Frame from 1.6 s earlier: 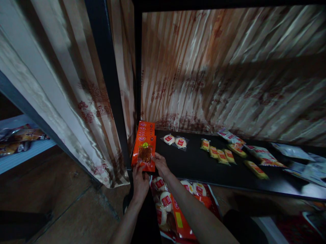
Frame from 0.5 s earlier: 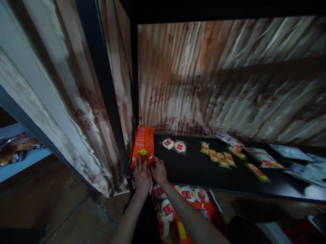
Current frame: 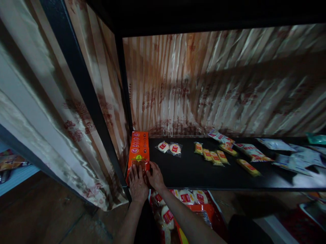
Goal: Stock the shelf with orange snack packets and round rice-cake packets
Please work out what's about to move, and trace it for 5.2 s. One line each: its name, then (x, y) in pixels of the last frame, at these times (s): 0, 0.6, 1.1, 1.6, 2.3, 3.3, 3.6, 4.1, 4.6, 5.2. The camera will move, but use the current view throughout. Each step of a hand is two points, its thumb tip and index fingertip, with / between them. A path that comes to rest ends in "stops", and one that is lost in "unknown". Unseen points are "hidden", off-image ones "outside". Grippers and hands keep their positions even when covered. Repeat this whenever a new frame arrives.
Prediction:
orange snack packet: (197, 222) (197, 222) (197, 222) (197, 222) (196, 236) (193, 231) (192, 230) (187, 227) (183, 227) (185, 233)
left hand: (143, 177)/(140, 167) (144, 176)/(141, 166) (145, 176)/(141, 167) (170, 207)/(171, 195) outside (182, 240)/(169, 220) outside/(181, 236) (180, 239)/(175, 230) (173, 230)/(172, 227) (171, 227)/(173, 223)
right hand: (149, 172)/(148, 163) (151, 178)/(148, 169) (161, 198)/(152, 189) (191, 230)/(184, 212) (199, 238)/(192, 221) (199, 238)/(191, 221) (199, 239)/(192, 221) (197, 238)/(190, 221) (196, 238)/(189, 223) (198, 235)/(193, 220)

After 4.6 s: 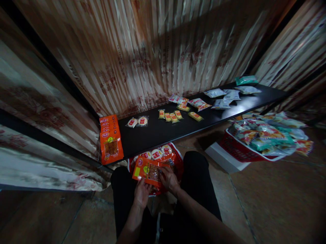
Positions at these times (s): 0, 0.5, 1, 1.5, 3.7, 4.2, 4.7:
orange snack packet: (152, 173) (152, 176) (153, 180) (153, 181) (148, 183) (143, 183) (137, 180)
left hand: (145, 178)/(145, 176) (143, 177)/(145, 173) (142, 175)/(147, 173) (144, 178)/(148, 175) (143, 186)/(147, 181) (139, 176)/(150, 175) (137, 176)/(143, 174)
right hand: (162, 175)/(158, 169) (163, 173)/(160, 166) (162, 173)/(160, 170) (162, 180)/(159, 178) (157, 181)/(160, 167) (155, 182)/(152, 180) (152, 178)/(149, 176)

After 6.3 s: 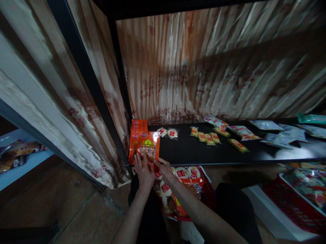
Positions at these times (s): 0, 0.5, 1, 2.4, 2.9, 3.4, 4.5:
orange snack packet: (147, 152) (142, 147) (139, 148) stops
orange snack packet: (188, 194) (188, 194) (188, 194) (188, 194) (188, 194) (189, 195) (177, 188)
left hand: (149, 165)/(145, 154) (146, 163)/(144, 153) (142, 162)/(141, 153) unknown
right hand: (154, 161)/(152, 159) (147, 155)/(146, 153) (143, 153)/(143, 154) (246, 236)/(203, 209) unknown

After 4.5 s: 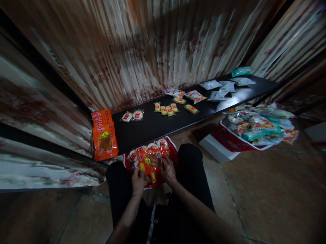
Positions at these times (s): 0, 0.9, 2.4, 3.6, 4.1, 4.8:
orange snack packet: (105, 143) (105, 143) (104, 142) (106, 136) stops
orange snack packet: (153, 161) (147, 157) (150, 161) hidden hidden hidden
left hand: (144, 169)/(143, 171) (133, 164)/(131, 165) (116, 147)/(117, 150) (102, 121)/(97, 120) stops
right hand: (163, 166)/(160, 158) (160, 177)/(157, 161) (152, 158)/(149, 156) (111, 113)/(109, 112) (111, 114)/(109, 111) (109, 114)/(108, 115)

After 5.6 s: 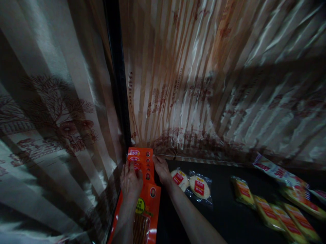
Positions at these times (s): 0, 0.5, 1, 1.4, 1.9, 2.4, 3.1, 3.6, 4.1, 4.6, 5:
orange snack packet: (139, 221) (139, 221) (139, 221) (139, 221) (139, 221) (139, 221) (139, 221) (137, 235) (137, 233) (138, 231) (137, 228)
right hand: (153, 154)/(149, 159) (152, 155)/(148, 157) (152, 154)/(150, 157) (152, 160)/(151, 159) (152, 158)/(150, 160) (152, 163)/(153, 162) (151, 162)/(151, 161) (151, 168)/(151, 167) (150, 167)/(152, 167) (148, 169)/(151, 169) (150, 169)/(151, 166)

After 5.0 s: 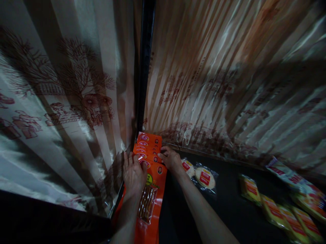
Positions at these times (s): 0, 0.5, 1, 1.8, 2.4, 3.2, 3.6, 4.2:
orange snack packet: (145, 199) (145, 199) (141, 203) (140, 201) (141, 197) (140, 197) stops
left hand: (142, 162)/(138, 157) (142, 160)/(138, 153) (153, 181)/(143, 165) (161, 200)/(150, 178) (162, 195)/(150, 175) (151, 190)/(148, 174) (149, 188)/(147, 173) (148, 190)/(147, 176)
right hand: (159, 154)/(160, 151) (165, 154)/(164, 158) (161, 170)/(161, 167) (159, 171)/(158, 172) (161, 169)/(159, 170) (166, 174)/(169, 164) (167, 189)/(167, 175) (165, 194)/(163, 178)

